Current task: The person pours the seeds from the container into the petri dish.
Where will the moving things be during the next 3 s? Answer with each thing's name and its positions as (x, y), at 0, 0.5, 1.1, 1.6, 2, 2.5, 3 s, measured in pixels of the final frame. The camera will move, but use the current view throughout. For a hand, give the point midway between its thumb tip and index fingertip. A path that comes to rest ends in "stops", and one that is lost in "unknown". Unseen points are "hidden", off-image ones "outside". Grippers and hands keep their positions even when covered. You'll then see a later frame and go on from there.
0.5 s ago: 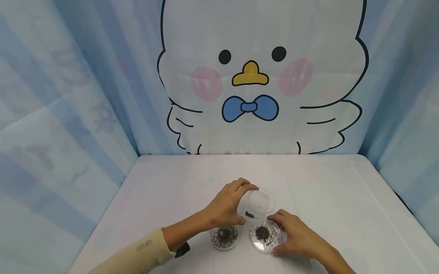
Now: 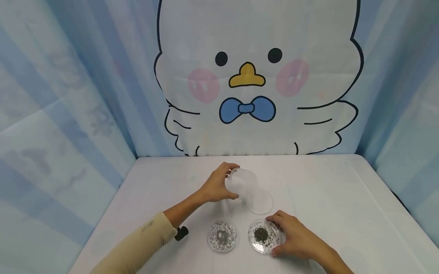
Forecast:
clear plastic seed container: (241, 183) (234, 175) stops
clear round petri dish lid: (259, 201) (259, 201) (259, 201) (259, 201) (259, 202) (241, 197) (241, 208)
left hand: (240, 180) (233, 170) (253, 183) (259, 199) (259, 197) (244, 195) (250, 205)

